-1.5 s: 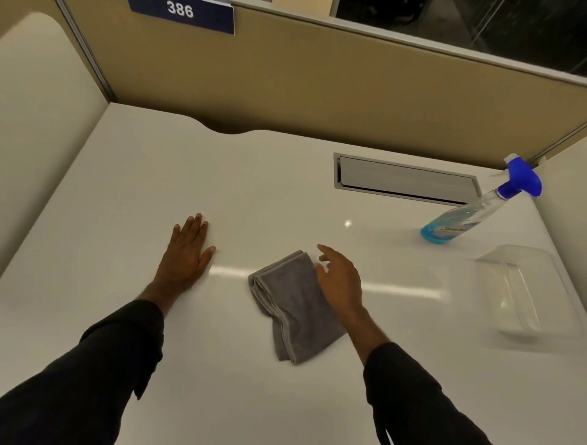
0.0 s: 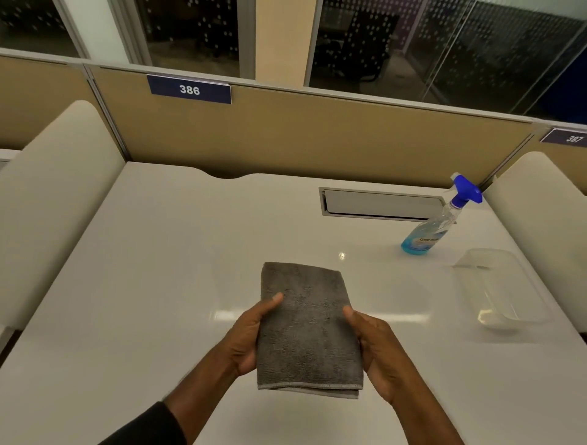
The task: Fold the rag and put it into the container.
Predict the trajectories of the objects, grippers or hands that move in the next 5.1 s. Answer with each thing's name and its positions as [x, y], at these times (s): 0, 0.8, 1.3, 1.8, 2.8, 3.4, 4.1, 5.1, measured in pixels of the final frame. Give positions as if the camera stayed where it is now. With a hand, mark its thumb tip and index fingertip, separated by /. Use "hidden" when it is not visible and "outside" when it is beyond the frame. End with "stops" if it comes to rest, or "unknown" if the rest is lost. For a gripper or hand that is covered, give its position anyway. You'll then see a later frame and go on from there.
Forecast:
gray rag: [308, 328] [329, 298] [328, 304] [325, 317] [290, 294] [332, 285] [471, 290] [552, 277]
left hand: [286, 300]/[299, 300] [295, 262]/[305, 250] [294, 268]/[315, 263] [310, 294]/[308, 247] [264, 258]/[287, 269] [318, 278]/[314, 255] [442, 287]/[422, 253] [512, 280]/[486, 261]
right hand: [343, 309]/[327, 310] [389, 274]/[381, 254] [378, 293]/[378, 293] [384, 284]/[366, 257] [309, 329]/[296, 308] [354, 299]/[377, 269] [496, 289]/[520, 263] [573, 275]/outside

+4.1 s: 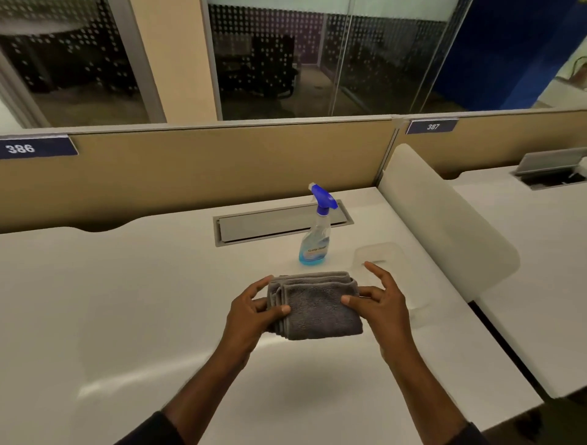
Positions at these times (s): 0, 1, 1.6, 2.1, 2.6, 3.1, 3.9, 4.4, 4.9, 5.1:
gray rag: [316, 306] [421, 254] [406, 272] [397, 275] [398, 284] [398, 281] stops
spray bottle with blue nozzle: [318, 231] [318, 231] [318, 231] [318, 231] [318, 231] [318, 231] [318, 231] [318, 231] [330, 213] [364, 179]
left hand: [289, 309]/[273, 276] [384, 274]/[364, 260] [371, 282]/[356, 270] [371, 283]/[355, 271] [371, 283]/[355, 271] [372, 282]/[356, 270] [373, 284]/[358, 273] [357, 275]/[345, 267] [380, 279]/[363, 264] [374, 276]/[357, 261]
right hand: [342, 297]/[364, 263] [424, 259]/[432, 243] [411, 275]/[410, 268] [391, 280]/[385, 255] [369, 286]/[370, 286] [391, 285]/[392, 286] [403, 267]/[397, 263] [327, 223]/[325, 205] [333, 206]/[333, 197] [370, 169]/[373, 160]

